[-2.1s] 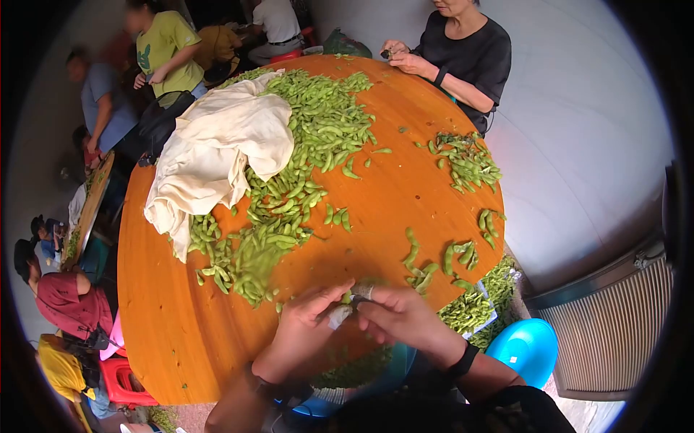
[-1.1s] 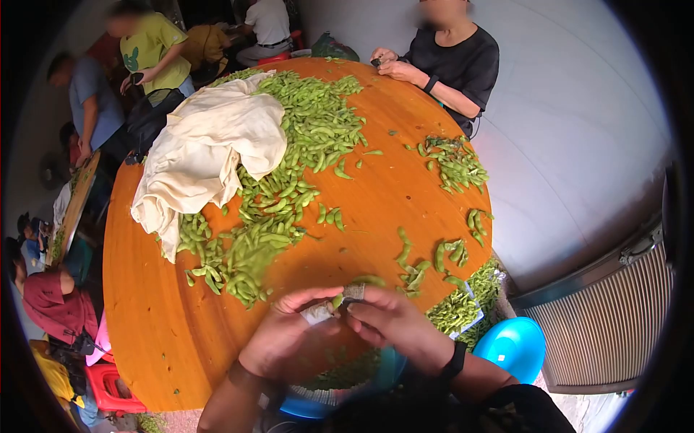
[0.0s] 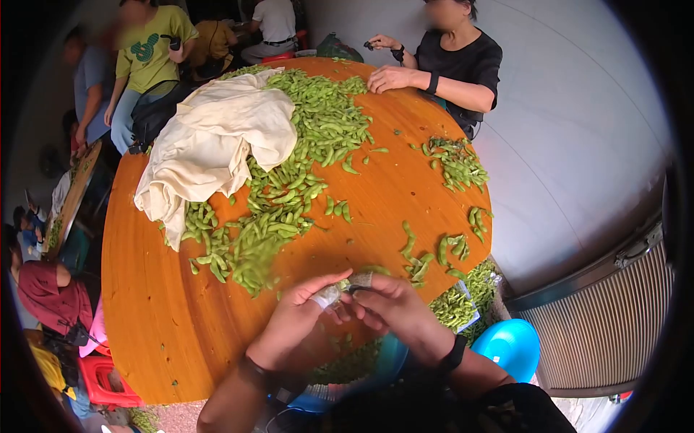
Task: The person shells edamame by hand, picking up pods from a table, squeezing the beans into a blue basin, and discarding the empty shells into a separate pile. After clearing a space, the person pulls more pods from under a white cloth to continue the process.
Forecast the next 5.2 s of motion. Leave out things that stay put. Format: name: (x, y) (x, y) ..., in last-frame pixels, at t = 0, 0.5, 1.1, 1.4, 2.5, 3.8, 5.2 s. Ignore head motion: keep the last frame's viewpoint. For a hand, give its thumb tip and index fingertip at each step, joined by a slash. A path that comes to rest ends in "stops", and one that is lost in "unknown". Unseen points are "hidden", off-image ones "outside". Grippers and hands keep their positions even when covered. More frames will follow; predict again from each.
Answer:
small teal-handled knife: (359, 291) (359, 287) (355, 290) (352, 293) (357, 295) (388, 316) hidden
green edamame pod: (342, 287) (345, 282) (345, 284) (336, 291) (344, 288) (340, 286) (496, 260)
left hand: (334, 294)/(349, 272) (333, 298)/(341, 269) (329, 306)/(345, 269) (323, 300)/(336, 277) (340, 300)/(345, 272) (328, 298)/(337, 283) (338, 272)/(327, 259)
right hand: (357, 293)/(347, 297) (357, 292)/(354, 298) (353, 293)/(350, 302) (351, 296)/(348, 303) (352, 299)/(351, 308) (367, 292)/(359, 293) (502, 276)/(505, 263)

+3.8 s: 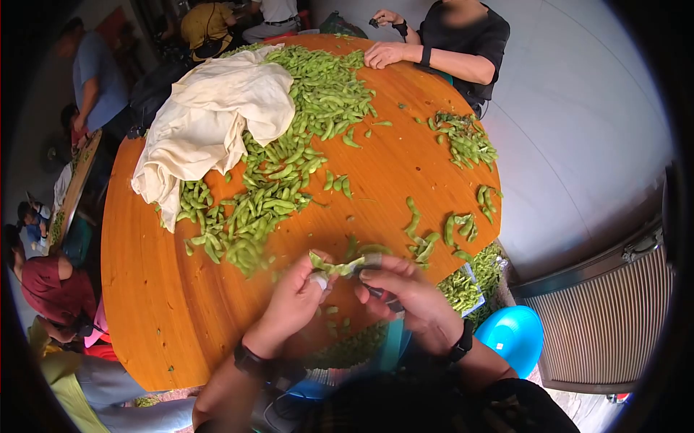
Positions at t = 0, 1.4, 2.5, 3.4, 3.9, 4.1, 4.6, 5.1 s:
small teal-handled knife: (388, 301) hidden hidden (414, 270) (389, 292) (384, 299) (372, 304) (373, 293)
green edamame pod: (337, 266) (505, 243) hidden hidden hidden hidden hidden hidden
green edamame pod: hidden hidden hidden (378, 260) (369, 285) (364, 291) (347, 294) (341, 291)
left hand: (324, 279)/(334, 263) (335, 251)/(324, 237) (342, 210)/(344, 198) (371, 280)/(396, 247) (356, 302)/(374, 269) (352, 305)/(369, 275) (349, 315)/(346, 285) (319, 306)/(323, 289)
right hand: (366, 274)/(357, 274) (511, 261)/(515, 247) (469, 313)/(465, 307) (418, 276)/(403, 266) (386, 297)/(379, 308) (380, 303)/(370, 310) (366, 310)/(355, 310) (369, 307)/(357, 295)

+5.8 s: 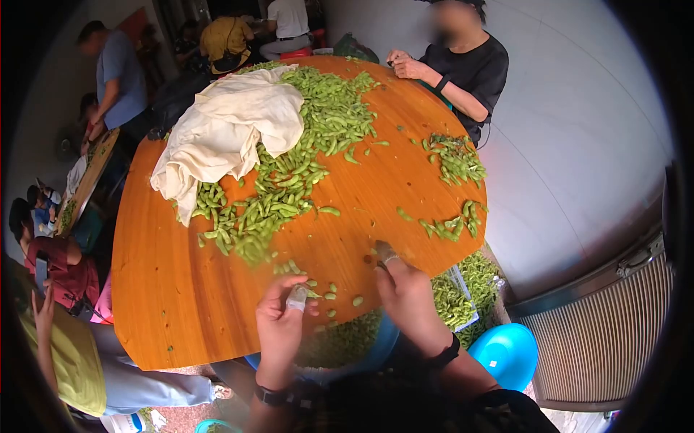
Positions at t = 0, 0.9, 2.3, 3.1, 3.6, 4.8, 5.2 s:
small teal-handled knife: (382, 264) (350, 321) (371, 304) (354, 306) (355, 307) (366, 270) (357, 288)
green edamame pod: hidden hidden (341, 295) (344, 300) (334, 302) (403, 246) (403, 246)
green edamame pod: hidden hidden hidden hidden hidden (352, 268) (346, 289)
left hand: (300, 291)/(304, 279) (321, 327)/(327, 316) (337, 304)/(341, 285) (337, 315)/(337, 286) (328, 311)/(325, 296) (337, 282)/(354, 254) (336, 300)/(343, 273)
right hand: (377, 270)/(379, 255) (341, 328)/(349, 320) (370, 310)/(367, 312) (350, 310)/(343, 312) (352, 309)/(344, 309) (366, 273)/(361, 284) (354, 290)/(350, 303)

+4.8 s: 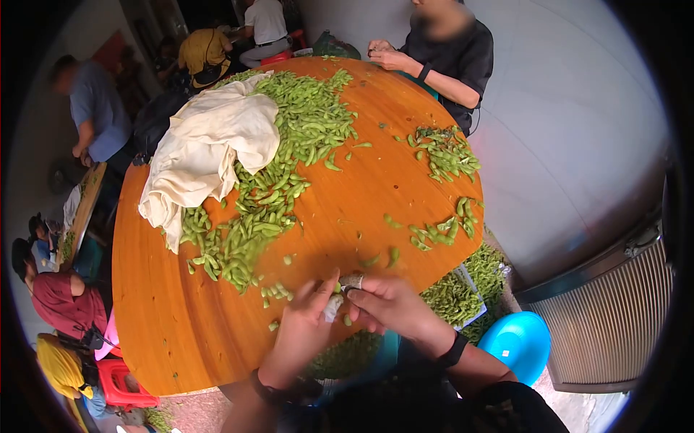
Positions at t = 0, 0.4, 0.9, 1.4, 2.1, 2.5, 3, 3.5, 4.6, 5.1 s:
small teal-handled knife: (351, 290) (343, 310) (341, 309) (335, 310) (328, 343) (393, 263) stops
green edamame pod: (337, 289) (333, 310) (324, 310) (309, 310) (313, 347) (373, 271) stops
handful of shelled green beans: (276, 293) (276, 293) (276, 293) (276, 293) (276, 293) (276, 293) (276, 293) (318, 298) hidden hidden
left hand: (324, 303)/(338, 273) (324, 322)/(328, 295) (309, 314)/(319, 301) (299, 312)/(301, 296) (300, 355)/(307, 342) (272, 305)/(266, 289) (265, 297)/(263, 280) (300, 281)/(303, 256) (295, 342)/(296, 330) (229, 283)/(229, 269)
right hand: (352, 293)/(348, 305) (341, 312)/(338, 325) (338, 309)/(331, 317) (326, 318)/(324, 311) (317, 352)/(320, 346) (382, 266)/(388, 275) (384, 267)/(392, 276) (386, 270)/(390, 273) (385, 268)/(390, 278) (391, 267)/(384, 265)

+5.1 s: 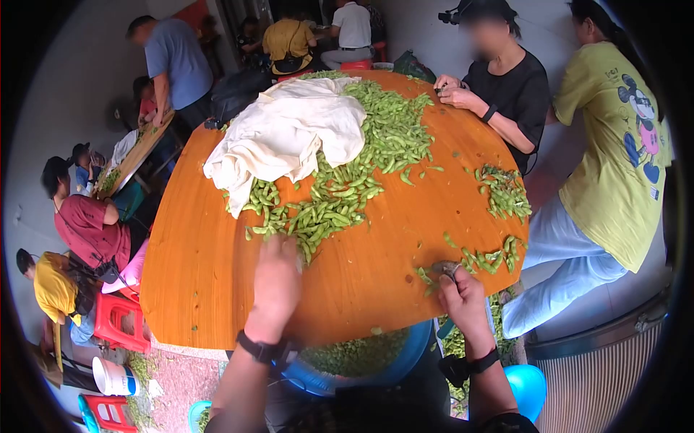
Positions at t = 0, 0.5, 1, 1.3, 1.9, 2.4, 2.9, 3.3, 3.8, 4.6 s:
small teal-handled knife: (448, 275) (385, 292) (375, 312) (375, 312) (376, 309) (382, 312) (373, 311) (373, 310) (374, 306) (373, 318)
green edamame pod: hidden (344, 287) (358, 305) (363, 307) (357, 304) (348, 300) (359, 304) (357, 305) (359, 300) (353, 316)
left hand: (293, 256)/(297, 243) (341, 298)/(348, 277) (354, 315)/(360, 288) (357, 317)/(365, 289) (354, 311)/(359, 287) (349, 306)/(354, 294) (354, 315)/(358, 290) (355, 316)/(356, 296) (355, 311)/(360, 296) (343, 311)/(356, 308)
right hand: (443, 279)/(437, 275) (388, 301)/(376, 290) (373, 316)/(368, 325) (373, 316)/(368, 324) (372, 308)/(364, 313) (377, 309)/(367, 309) (371, 316)/(374, 330) (369, 313)/(366, 320) (372, 309)/(364, 313) (369, 319)/(361, 323)

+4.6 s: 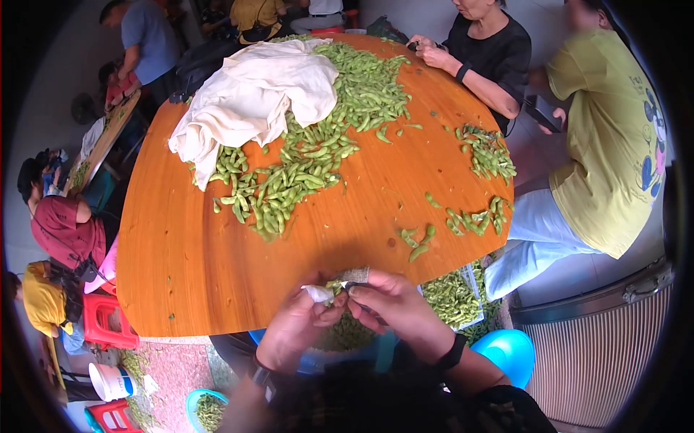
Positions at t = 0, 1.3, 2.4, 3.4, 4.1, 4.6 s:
green edamame pod: (334, 287) (418, 221) stops
green edamame pod: hidden (303, 236) (349, 279) (341, 274) (343, 280) (339, 291)
left hand: (323, 283)/(337, 278) (293, 245)/(288, 234) (341, 290)/(351, 262) (336, 284)/(341, 255) (332, 292)/(330, 279) (333, 303)/(331, 285)

